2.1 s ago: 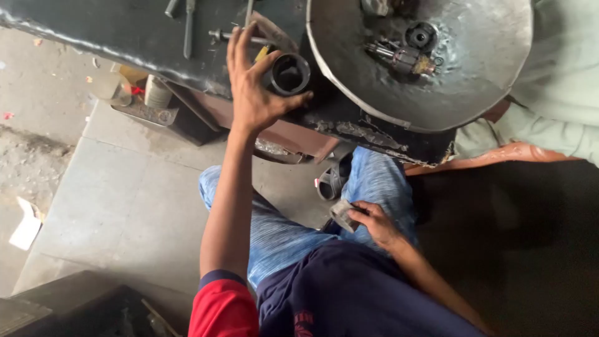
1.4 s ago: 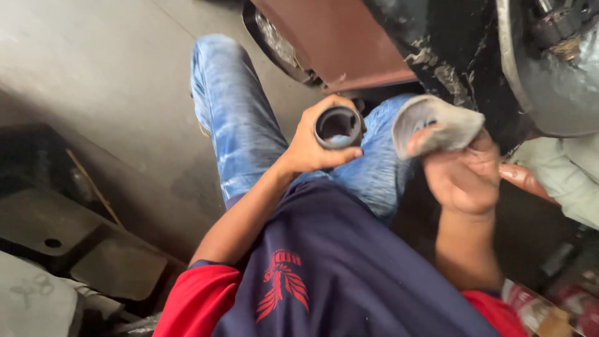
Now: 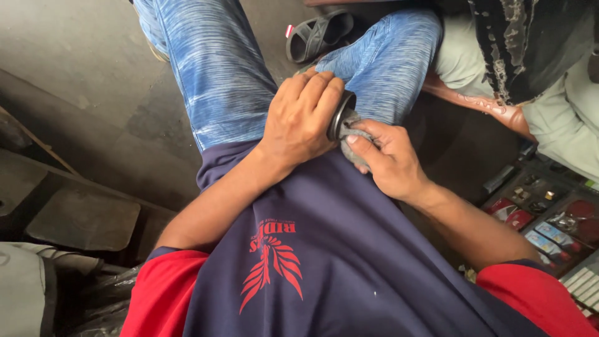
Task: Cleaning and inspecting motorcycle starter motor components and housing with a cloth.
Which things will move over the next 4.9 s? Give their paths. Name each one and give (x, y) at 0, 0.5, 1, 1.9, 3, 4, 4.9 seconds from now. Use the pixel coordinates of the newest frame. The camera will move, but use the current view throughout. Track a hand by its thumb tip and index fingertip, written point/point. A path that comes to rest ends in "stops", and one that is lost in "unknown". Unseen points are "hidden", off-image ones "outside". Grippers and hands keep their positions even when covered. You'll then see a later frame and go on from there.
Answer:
cylindrical metal starter motor housing: (341, 114) (322, 104) (301, 118) (306, 145) (302, 119) (311, 101) (310, 79)
grey cleaning cloth: (357, 142) (354, 147) (433, 84) (292, 84) (308, 87) (351, 63) (337, 75)
left hand: (343, 114)/(341, 79) (347, 112)/(325, 75) (328, 144)/(320, 87) (305, 145)/(331, 156) (316, 141)/(293, 114) (318, 116)/(311, 66) (316, 103)/(304, 62)
right hand: (351, 137)/(343, 141) (386, 133)/(353, 131) (445, 115)/(466, 69) (339, 105)/(311, 99) (330, 122)/(314, 96) (364, 69)/(368, 40) (340, 94)/(331, 88)

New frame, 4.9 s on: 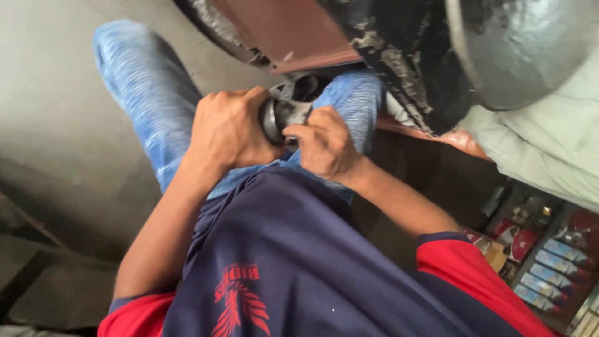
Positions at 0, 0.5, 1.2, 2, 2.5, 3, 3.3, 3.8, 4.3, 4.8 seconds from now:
cylindrical metal starter motor housing: (271, 121) (263, 107) (266, 117) (269, 119) (259, 137) (266, 145) (265, 149) (254, 144) (254, 149) (255, 143)
grey cleaning cloth: (295, 115) (324, 87) (327, 104) (342, 110) (281, 120) (279, 137) (281, 141) (274, 134) (272, 136) (266, 133)
left hand: (280, 140)/(265, 107) (280, 121)/(261, 80) (275, 130)/(269, 86) (286, 144)/(279, 89) (265, 152)/(266, 111) (257, 154)/(269, 120) (264, 155)/(273, 121) (255, 156)/(259, 122) (258, 158)/(264, 122) (250, 148)/(258, 117)
right hand: (301, 130)/(290, 127) (324, 103)/(340, 70) (341, 151)/(326, 131) (330, 131)/(318, 107) (290, 152)/(279, 147) (290, 187)/(286, 188) (300, 198)/(294, 198) (290, 181)/(286, 177) (282, 195)/(278, 190) (282, 191)/(270, 181)

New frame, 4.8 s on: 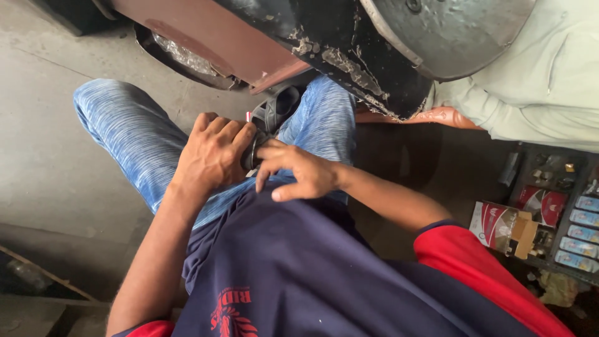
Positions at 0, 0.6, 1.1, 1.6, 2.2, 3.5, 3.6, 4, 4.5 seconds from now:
cylindrical metal starter motor housing: (249, 153) (249, 152) (255, 144) (237, 121) (192, 112) (282, 166) (282, 165) (284, 168) (287, 186)
grey cleaning cloth: (261, 139) hidden hidden (257, 168) (244, 158) (309, 160) (297, 152) (303, 155) (393, 160)
left hand: (245, 157)/(250, 126) (248, 142)/(253, 122) (248, 135)/(255, 116) (231, 130)/(233, 94) (219, 118)/(185, 88) (293, 163)/(299, 136) (291, 163)/(291, 131) (288, 182)/(293, 139) (316, 191)/(299, 156)
right hand: (278, 201)/(265, 192) (290, 172)/(267, 162) (277, 207)/(271, 182) (272, 212)/(266, 208) (265, 119)/(255, 122) (285, 189)/(280, 182) (285, 184)/(288, 174) (303, 186)/(303, 191) (402, 173)/(431, 167)

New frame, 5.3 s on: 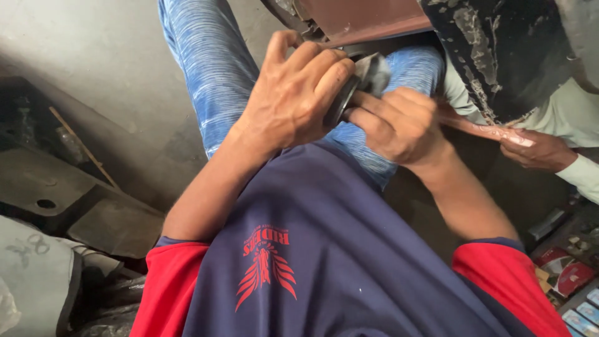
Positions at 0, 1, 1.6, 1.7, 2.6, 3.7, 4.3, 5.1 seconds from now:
cylindrical metal starter motor housing: (341, 101) (340, 79) (346, 112) (348, 117) (328, 85) (320, 74) (318, 98) (315, 89)
grey cleaning cloth: (373, 74) (433, 72) (371, 77) (364, 65) (380, 100) (399, 80) (346, 90) (389, 85)
left hand: (338, 90)/(344, 65) (369, 101)/(354, 46) (369, 147)/(370, 91) (372, 147)/(363, 98) (342, 107)/(328, 56) (297, 42)/(329, 72) (315, 61)/(337, 93) (294, 56)/(326, 89)
right hand: (364, 106)/(354, 104) (459, 80)/(465, 68) (379, 117)/(387, 101) (356, 113)/(358, 101) (397, 94)/(391, 92) (406, 92)/(425, 64) (363, 112)/(344, 99) (383, 88)/(408, 55)

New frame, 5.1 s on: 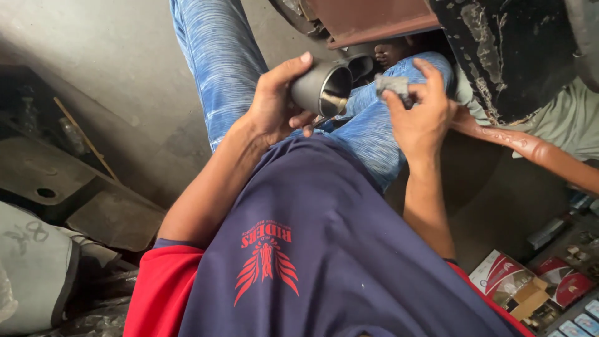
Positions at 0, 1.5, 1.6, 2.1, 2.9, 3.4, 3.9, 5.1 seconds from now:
cylindrical metal starter motor housing: (321, 88) (319, 91) (328, 72) (313, 69) (342, 101) (366, 130) (369, 134) (359, 125)
grey cleaning cloth: (394, 89) (333, 123) (298, 129) (336, 113) (331, 95) (363, 128) (367, 128) (379, 124)
left hand: (302, 53)/(332, 89) (328, 68)/(314, 73) (339, 51)/(330, 63) (291, 21)/(331, 65) (364, 115)/(327, 92) (397, 166)/(367, 103) (406, 173)/(365, 106) (404, 178)/(355, 91)
right hand: (388, 92)/(415, 60) (330, 155)/(342, 132) (306, 175)/(317, 152) (357, 178)/(369, 151) (336, 174)/(344, 152) (344, 168)/(339, 148) (347, 154)/(347, 131) (362, 151)/(374, 120)

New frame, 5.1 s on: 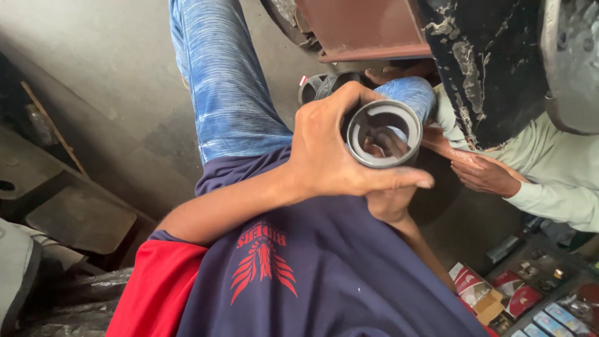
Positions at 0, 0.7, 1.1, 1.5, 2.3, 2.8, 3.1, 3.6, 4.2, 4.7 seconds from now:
cylindrical metal starter motor housing: (383, 134) (353, 98) (345, 106) (352, 110) (349, 122) (320, 113) (346, 124) (348, 111) (349, 123) (341, 123)
grey cleaning cloth: (386, 140) (393, 126) (381, 95) (371, 92) (352, 160) (368, 103) (365, 88) (381, 91) (374, 90) (366, 99)
left hand: (423, 182)/(381, 104) (330, 53)/(344, 107) (341, 71)/(346, 115) (357, 85)/(349, 107) (355, 142)/(347, 92) (294, 77)/(351, 122) (329, 87)/(368, 148) (320, 88)/(376, 121) (318, 97)/(355, 132) (340, 113)/(334, 113)
right hand: (370, 164)/(380, 137) (394, 140)/(389, 128) (375, 124)/(369, 119) (359, 130)/(369, 126) (373, 148)/(370, 140) (391, 117)/(395, 107) (372, 102)/(376, 78) (397, 93)/(381, 86) (382, 98)/(381, 77) (348, 113)/(357, 94)

